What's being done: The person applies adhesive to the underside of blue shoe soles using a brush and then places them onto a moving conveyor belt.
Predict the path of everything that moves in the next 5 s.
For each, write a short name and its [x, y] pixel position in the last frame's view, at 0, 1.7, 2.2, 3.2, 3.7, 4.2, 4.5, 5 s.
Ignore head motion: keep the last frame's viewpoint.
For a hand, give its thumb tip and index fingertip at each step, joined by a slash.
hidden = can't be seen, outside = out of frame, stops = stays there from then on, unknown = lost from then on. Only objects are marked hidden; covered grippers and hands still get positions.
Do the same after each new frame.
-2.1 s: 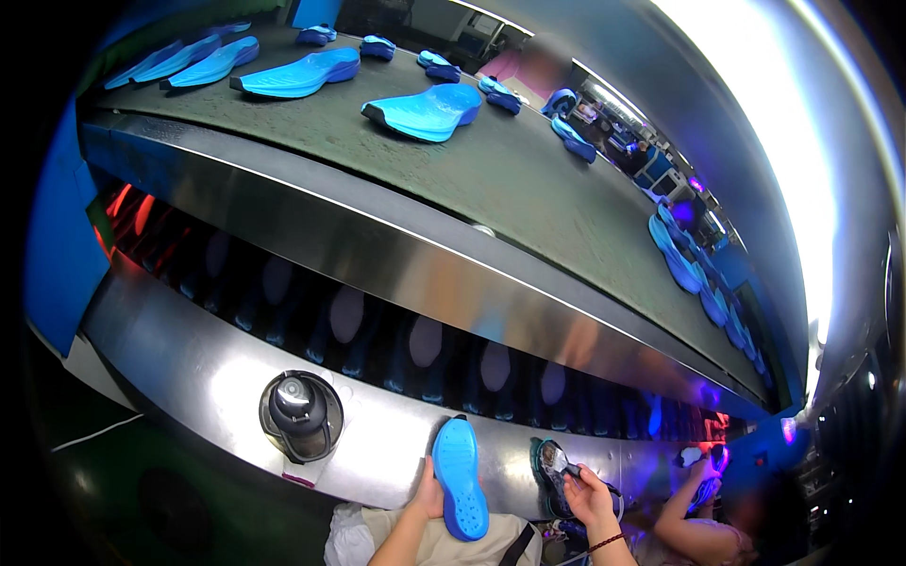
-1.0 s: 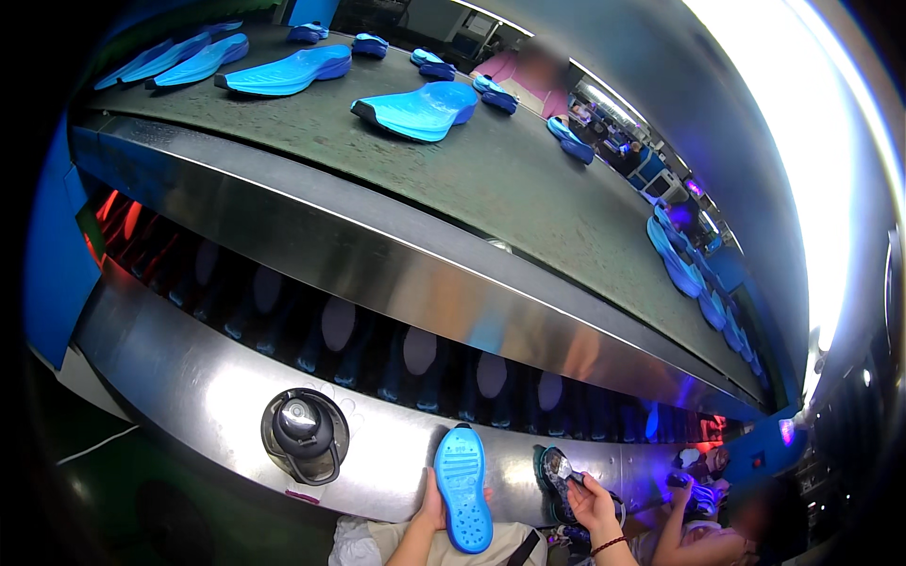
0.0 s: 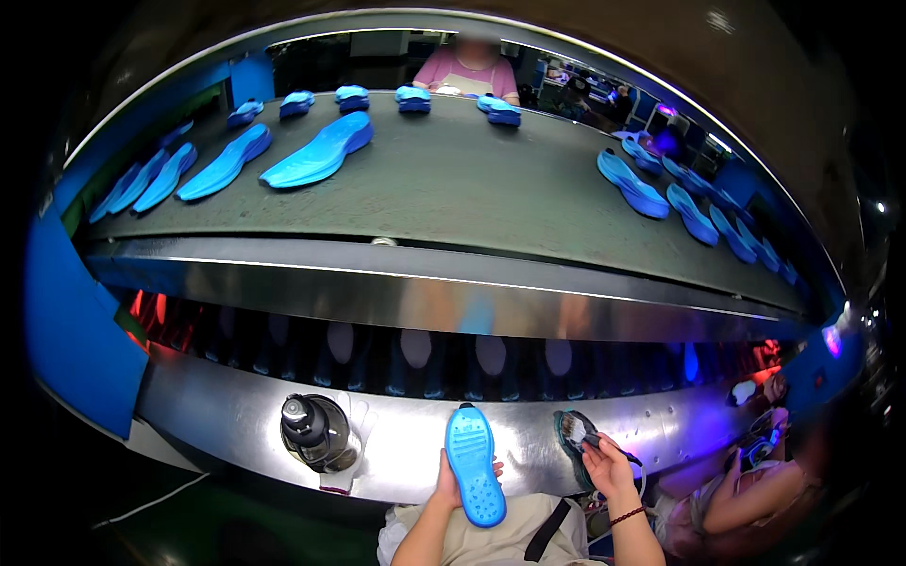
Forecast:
blue shoe sole: [474, 466] [567, 445] [562, 453] [549, 410] [558, 415] [621, 428] [619, 474] [592, 471]
black-handled glue brush with hose: [597, 443] [607, 430] [631, 431] [659, 484] [645, 493] [640, 490] [659, 506] [666, 492]
left hand: [441, 446]/[492, 452] [532, 426]/[568, 416] [510, 431]/[569, 425] [478, 416]/[570, 379] [490, 413]/[577, 381] [570, 451]/[594, 436] [594, 462]/[599, 470] [562, 454]/[572, 457]
right hand: [604, 442]/[601, 434] [601, 427]/[600, 415] [618, 444]/[612, 430] [637, 490]/[639, 478] [634, 503]/[632, 488] [629, 506]/[623, 493] [645, 524]/[639, 517] [652, 498]/[648, 490]

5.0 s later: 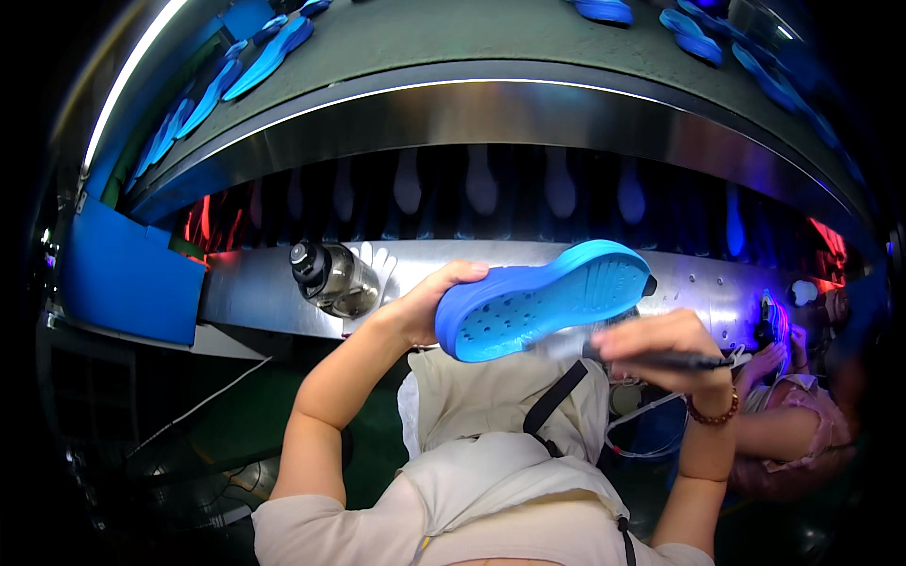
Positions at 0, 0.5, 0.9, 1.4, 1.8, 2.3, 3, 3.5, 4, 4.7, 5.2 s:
blue shoe sole: [545, 301] [517, 290] [514, 277] [484, 261] [488, 228] [518, 196] [604, 303] [571, 330] [571, 294] [335, 29] [335, 29]
blue shoe sole: [602, 8] [602, 8] [602, 8] [602, 8] [602, 8] [602, 8] [602, 8] [602, 8] [602, 8] [602, 8] outside
black-handled glue brush with hose: [637, 355] [634, 359] [575, 332] [595, 386] [597, 337] [565, 380] [597, 399] [650, 374] [689, 270] [663, 304] [669, 309]
left hand: [490, 266]/[531, 283] [432, 239]/[475, 256] [455, 238]/[527, 238] [414, 223]/[497, 210] [401, 207]/[501, 193] [454, 228]/[519, 214] [546, 259]/[578, 286] [557, 296]/[561, 316] [529, 277]/[564, 288] outside/[475, 5] [591, 21]/[573, 11]
right hand: [618, 359]/[609, 344] [621, 366]/[615, 341] [562, 333]/[558, 319] [568, 378]/[561, 355] [599, 348]/[590, 323] [573, 376]/[568, 352] [590, 404]/[577, 394] [640, 389]/[629, 370] [668, 265]/[665, 253] [664, 298]/[654, 287] [662, 311]/[662, 293]

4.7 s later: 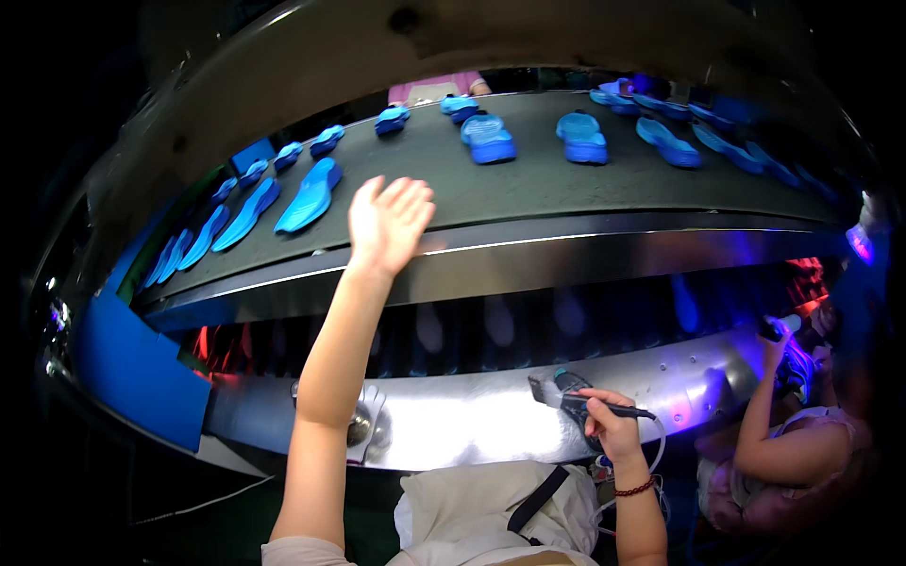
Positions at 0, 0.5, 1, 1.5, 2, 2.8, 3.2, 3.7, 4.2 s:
blue shoe sole: [487, 137] [480, 137] [465, 266] [518, 418] [480, 404] [475, 393] [450, 376] [488, 345] [544, 418]
black-handled glue brush with hose: [592, 405] [601, 407] [627, 398] [567, 384] [534, 481] [554, 442] [563, 474] [549, 433] [566, 484]
left hand: [378, 181]/[405, 180] [502, 168]/[488, 161] [426, 345]/[452, 324] [462, 388]/[540, 392] [433, 380]/[500, 380] [413, 384]/[499, 368] [384, 373]/[470, 347] [426, 385]/[495, 363] [492, 403]/[533, 411]
right hand: [591, 400]/[582, 392] [595, 410]/[593, 394] [626, 400]/[620, 385] [568, 383]/[563, 371] [523, 476]/[520, 466] [542, 457]/[535, 442] [552, 472]/[546, 456] [548, 447]/[540, 431] [558, 492]/[543, 481]

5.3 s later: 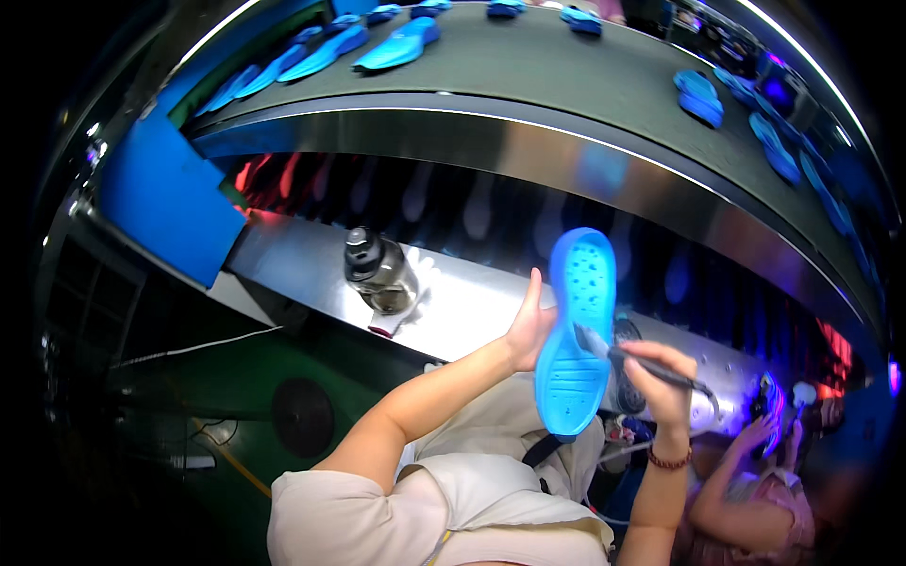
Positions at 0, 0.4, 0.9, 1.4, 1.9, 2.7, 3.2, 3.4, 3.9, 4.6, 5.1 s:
blue shoe sole: [578, 333] [549, 319] [537, 280] [577, 247] [608, 242] [599, 351] [604, 337] [596, 306] [446, 43] stops
blue shoe sole: [698, 96] [698, 96] [698, 96] [698, 96] [698, 96] [698, 96] [698, 96] [698, 96] [698, 96] [683, 112] [555, 324]
black-handled glue brush with hose: [637, 362] [616, 416] [604, 428] [612, 402] [633, 390] [660, 406] [708, 340] [657, 387] [677, 361] [670, 366] [686, 373]
left hand: [536, 268]/[603, 298] [508, 263]/[581, 279] [485, 226]/[570, 233] [526, 269]/[583, 265] [551, 251]/[602, 259] [610, 320]/[603, 335] [576, 310]/[600, 325] [550, 287]/[582, 297] [500, 56]/[529, 59] [628, 93]/[622, 89] [530, 301]/[573, 323]
right hand: [628, 365]/[629, 348] [601, 407]/[602, 391] [600, 426]/[600, 407] [605, 400]/[608, 379] [608, 409]/[611, 391] [644, 421]/[639, 404] [695, 333]/[690, 322] [655, 383]/[651, 366] [681, 355]/[674, 346] [674, 359]/[668, 347] [678, 376]/[681, 356]

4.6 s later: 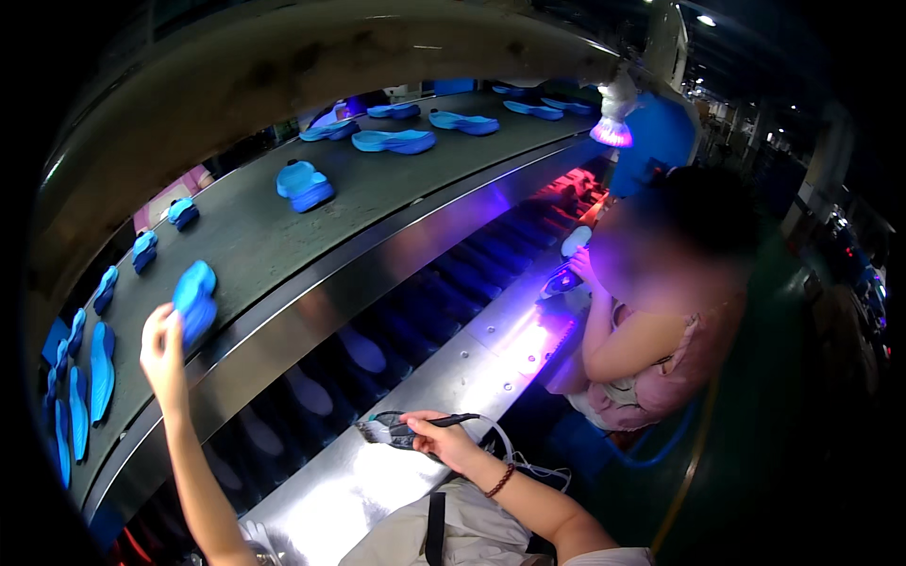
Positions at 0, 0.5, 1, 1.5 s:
blue shoe sole: [194, 301] [308, 514] [346, 507] [327, 517]
black-handled glue brush with hose: [418, 426] [411, 436] [327, 459] [352, 490]
left hand: [169, 327]/[169, 323] [278, 520]/[323, 492] [289, 511]/[333, 474] [275, 514]/[321, 482]
right hand: [411, 421]/[400, 418] [408, 445]/[394, 431] [319, 468]/[311, 460] [345, 511]/[331, 501]

